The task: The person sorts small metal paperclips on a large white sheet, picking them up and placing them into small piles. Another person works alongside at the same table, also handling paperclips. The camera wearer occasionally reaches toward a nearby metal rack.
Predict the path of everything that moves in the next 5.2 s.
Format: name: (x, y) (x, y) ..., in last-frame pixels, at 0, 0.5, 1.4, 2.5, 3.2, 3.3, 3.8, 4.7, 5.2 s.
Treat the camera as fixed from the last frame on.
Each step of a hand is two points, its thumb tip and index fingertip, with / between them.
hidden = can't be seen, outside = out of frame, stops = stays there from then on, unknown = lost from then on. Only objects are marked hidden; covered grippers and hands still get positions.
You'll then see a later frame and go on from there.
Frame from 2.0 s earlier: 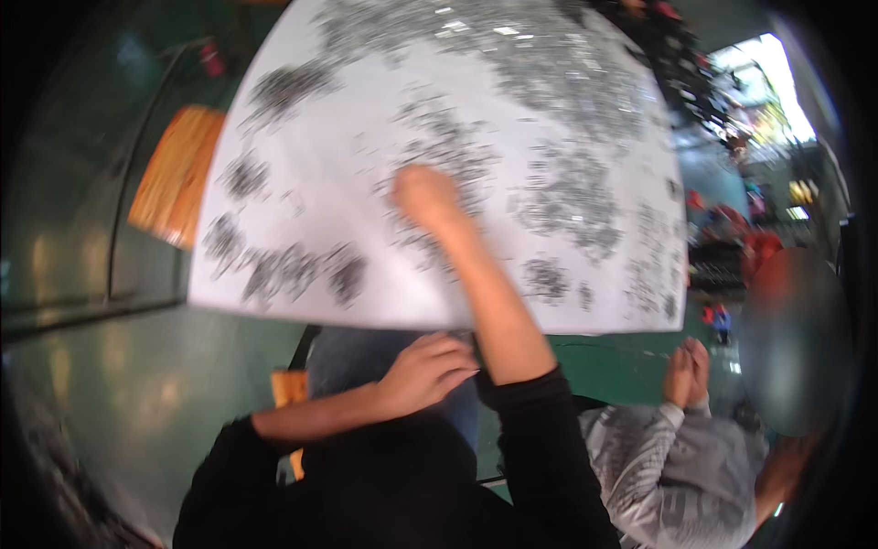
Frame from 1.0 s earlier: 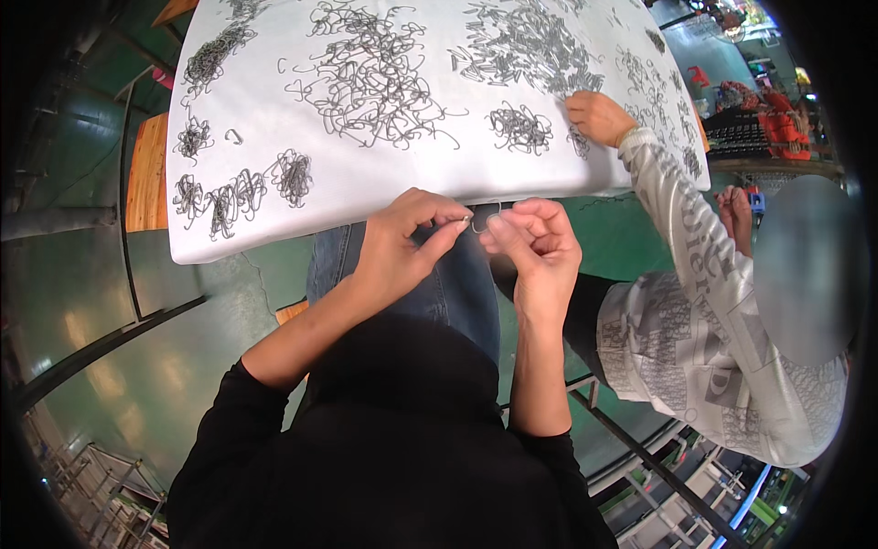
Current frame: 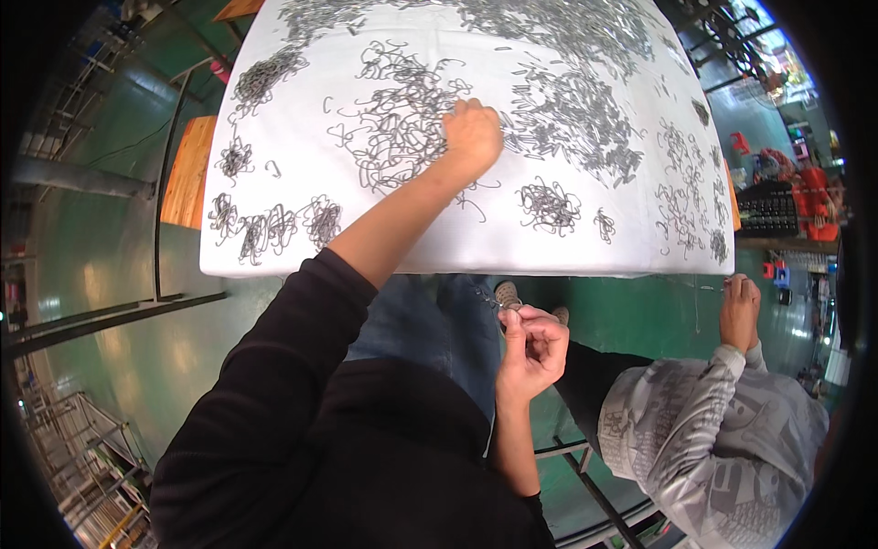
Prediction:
chain of linked metal hooks and clips: (488, 301) (491, 301) (478, 291) (478, 287) (493, 301) (494, 302) (498, 305) (508, 316) (504, 310)
metal S-hook: hidden hidden hidden hidden hidden (513, 218) (518, 297) hidden hidden
left hand: (501, 133)/(486, 125) (503, 275)/(504, 266) (469, 301)/(471, 289) (469, 291)/(473, 284) (480, 305)/(488, 297) (480, 305)/(489, 298) (489, 309)/(500, 296) (521, 136)/(525, 133) (507, 300)/(511, 294)
right hand: (510, 315)/(526, 325) (498, 306)/(515, 317) (478, 202)/(479, 203) (485, 194)/(488, 190) (513, 217)/(527, 215) (516, 222)/(527, 223) (511, 308)/(513, 309) (515, 325)/(519, 326) (502, 318)/(506, 319)

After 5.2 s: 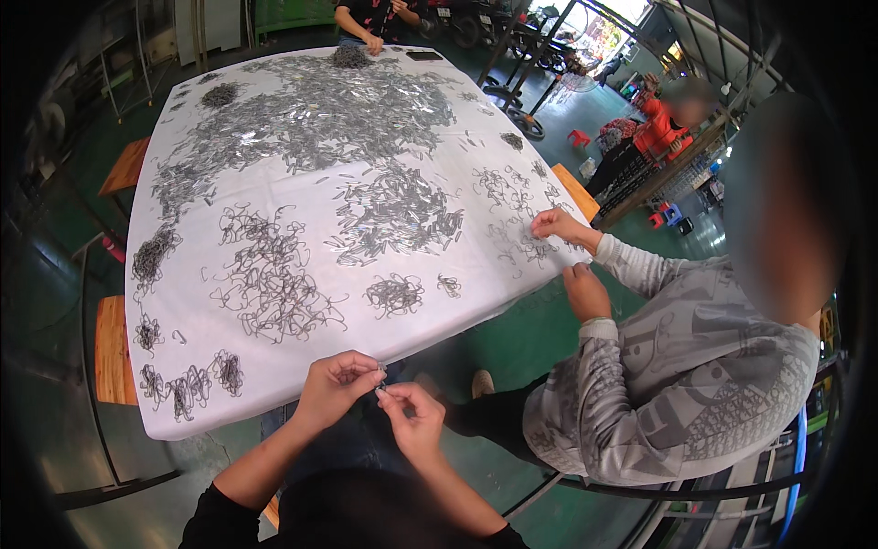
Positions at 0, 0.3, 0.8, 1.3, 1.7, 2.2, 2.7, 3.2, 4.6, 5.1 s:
chain of linked metal hooks and clips: (380, 386) (377, 386) (387, 384) (365, 389) (361, 387) (365, 384) (390, 381) (381, 383) (365, 379) (357, 380)
metal S-hook: hidden hidden hidden hidden hidden (373, 375) (399, 377) (396, 383) hidden hidden
left hand: (376, 377)/(378, 371) (371, 380)/(370, 371) (372, 387)/(372, 381) (362, 395)/(359, 389) (358, 394)/(355, 388) (358, 389)/(358, 381) (379, 388)/(379, 367) (368, 264)/(364, 260) (354, 387)/(354, 377) (354, 387)/(350, 379)
right hand: (382, 393)/(387, 392) (379, 392)/(385, 391) (380, 397)/(387, 394) (281, 304)/(280, 299) (243, 300)/(251, 296) (375, 373)/(388, 359) (399, 386)/(416, 389) (396, 390)/(413, 393) (367, 387)/(379, 375) (289, 284)/(291, 281)

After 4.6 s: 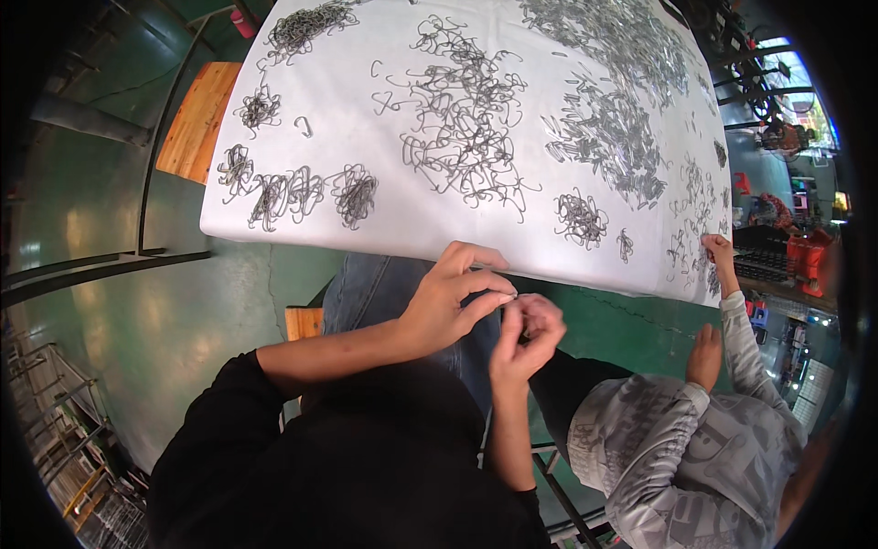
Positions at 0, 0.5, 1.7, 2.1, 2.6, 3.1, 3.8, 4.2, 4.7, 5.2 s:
chain of linked metal hooks and clips: (516, 296) (505, 290) (531, 304) (527, 303) (521, 300) (523, 299) (498, 300) (494, 296) (501, 302) (518, 305)
metal S-hook: hidden hidden hidden hidden hidden hidden hidden hidden (532, 217) (537, 304)
left hand: (500, 299)/(508, 289) (495, 294)/(499, 285) (513, 305)/(523, 296) (539, 159)/(541, 150) (541, 126)/(546, 115) (526, 291)/(526, 282) (493, 304)/(494, 296) (486, 299)/(486, 292) (491, 304)/(496, 298) (505, 306)/(517, 296)
right hand: (510, 304)/(533, 302) (476, 133)/(480, 131) (555, 312)/(573, 317) (541, 325)/(560, 343) (532, 310)/(545, 326) (520, 307)/(529, 321) (482, 147)/(487, 144) (464, 115)/(475, 117) (541, 217)/(552, 210) (537, 314)/(560, 315)

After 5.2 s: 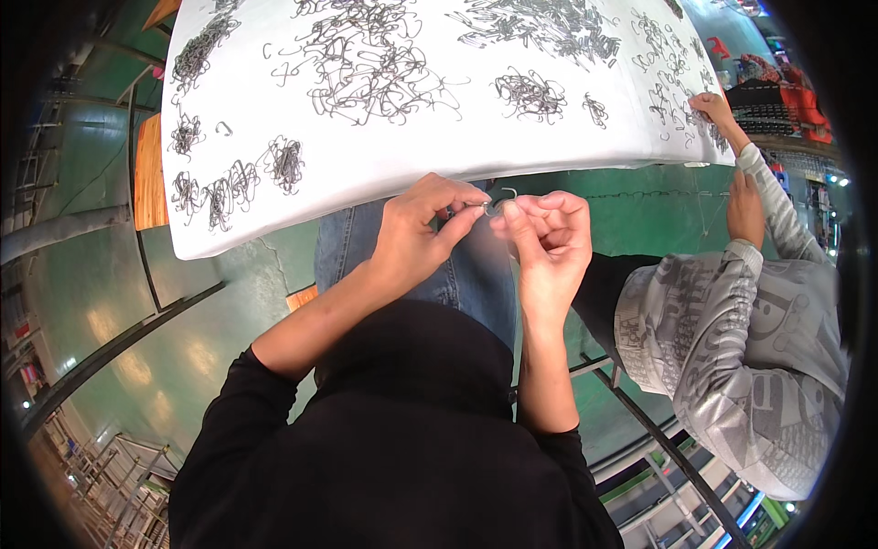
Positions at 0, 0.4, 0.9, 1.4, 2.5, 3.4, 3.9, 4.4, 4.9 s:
chain of linked metal hooks and clips: (487, 206) (496, 199) (491, 202) (490, 200) (487, 203) (460, 189) (463, 183) (493, 189) (491, 194)
metal S-hook: (506, 196) (529, 209) (513, 203) hidden hidden hidden hidden hidden hidden
metal S-hook: hidden hidden hidden hidden hidden hidden (480, 175) (509, 188) hidden
left hand: (475, 213)/(482, 197) (467, 119)/(467, 107) (473, 43)/(470, 37) (487, 186)/(485, 178) (472, 201)/(472, 194) (453, 198)/(450, 185) (454, 195)/(456, 182) (468, 178)/(473, 161) (461, 61)/(462, 55)
right hand: (511, 208)/(539, 200) (527, 219)/(554, 230) (513, 214)/(533, 221) (495, 210)/(513, 217) (478, 214)/(494, 216) (368, 51)/(372, 47) (482, 185)/(511, 161) (505, 198)/(536, 193) (498, 204)/(520, 201)

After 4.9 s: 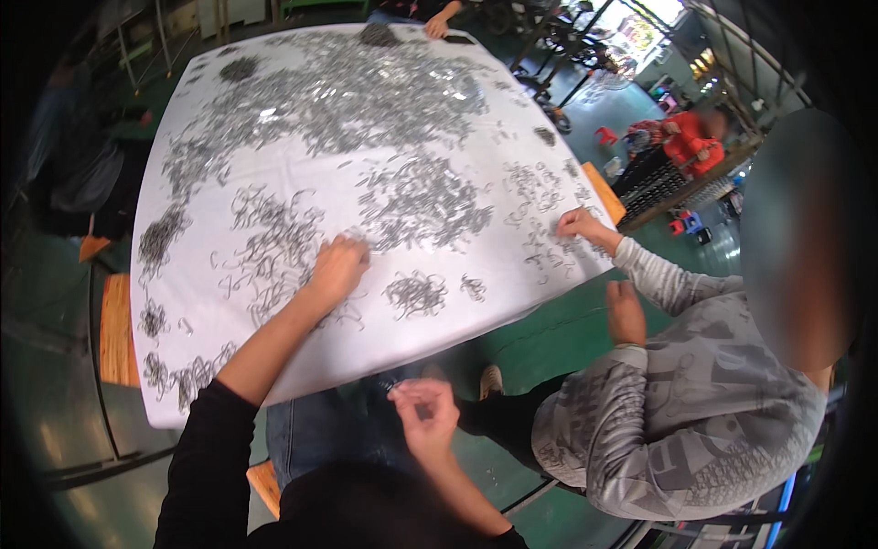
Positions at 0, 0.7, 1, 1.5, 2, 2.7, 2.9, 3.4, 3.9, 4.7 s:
chain of linked metal hooks and clips: (390, 386) (390, 382) (408, 386) (390, 398) (373, 390) (382, 382) (389, 387) (389, 384) (387, 381) (403, 386)
left hand: (362, 266)/(362, 261) (387, 374)/(388, 368) (396, 394)/(395, 384) (385, 402)/(384, 394) (372, 395)/(368, 387) (376, 391)/(376, 381) (382, 389)/(378, 375) (386, 385)/(383, 369) (363, 245)/(362, 241) (396, 384)/(399, 376)
right hand: (396, 392)/(412, 388) (392, 390)/(408, 385) (405, 398)/(416, 394) (327, 273)/(330, 269) (307, 245)/(305, 241) (397, 389)/(399, 387) (405, 390)/(403, 389) (413, 389)/(411, 383) (405, 387)/(404, 382) (402, 394)/(403, 391)

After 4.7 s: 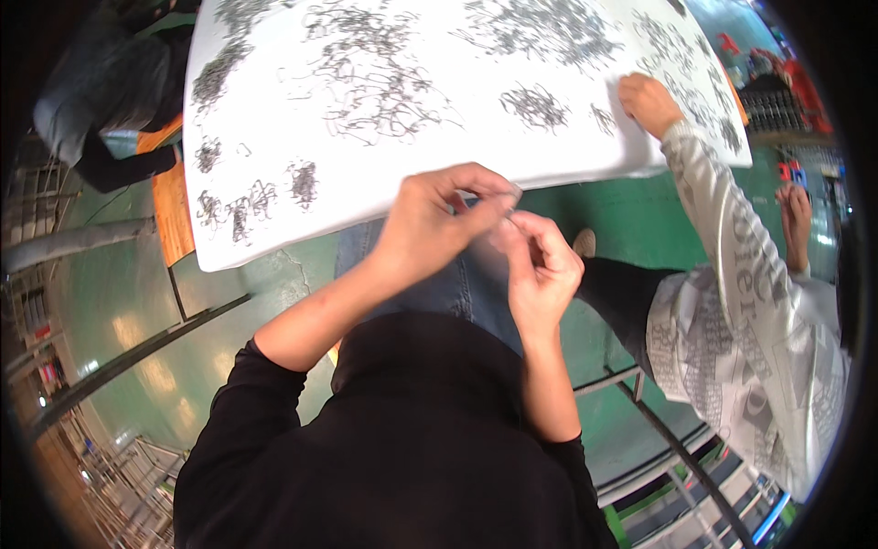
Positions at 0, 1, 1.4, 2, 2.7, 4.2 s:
chain of linked metal hooks and clips: (509, 211) (480, 220) (479, 218) (476, 214) (480, 202) (480, 202)
left hand: (501, 206)/(505, 197) (474, 230)/(470, 218) (469, 230)/(468, 219) (468, 224)/(464, 212) (470, 215)/(471, 201) (487, 163)/(488, 157)
right hand: (505, 223)/(507, 219) (366, 64)/(359, 61) (373, 62)/(372, 58) (364, 73)/(375, 76) (500, 205)/(523, 189) (494, 209)/(514, 204)

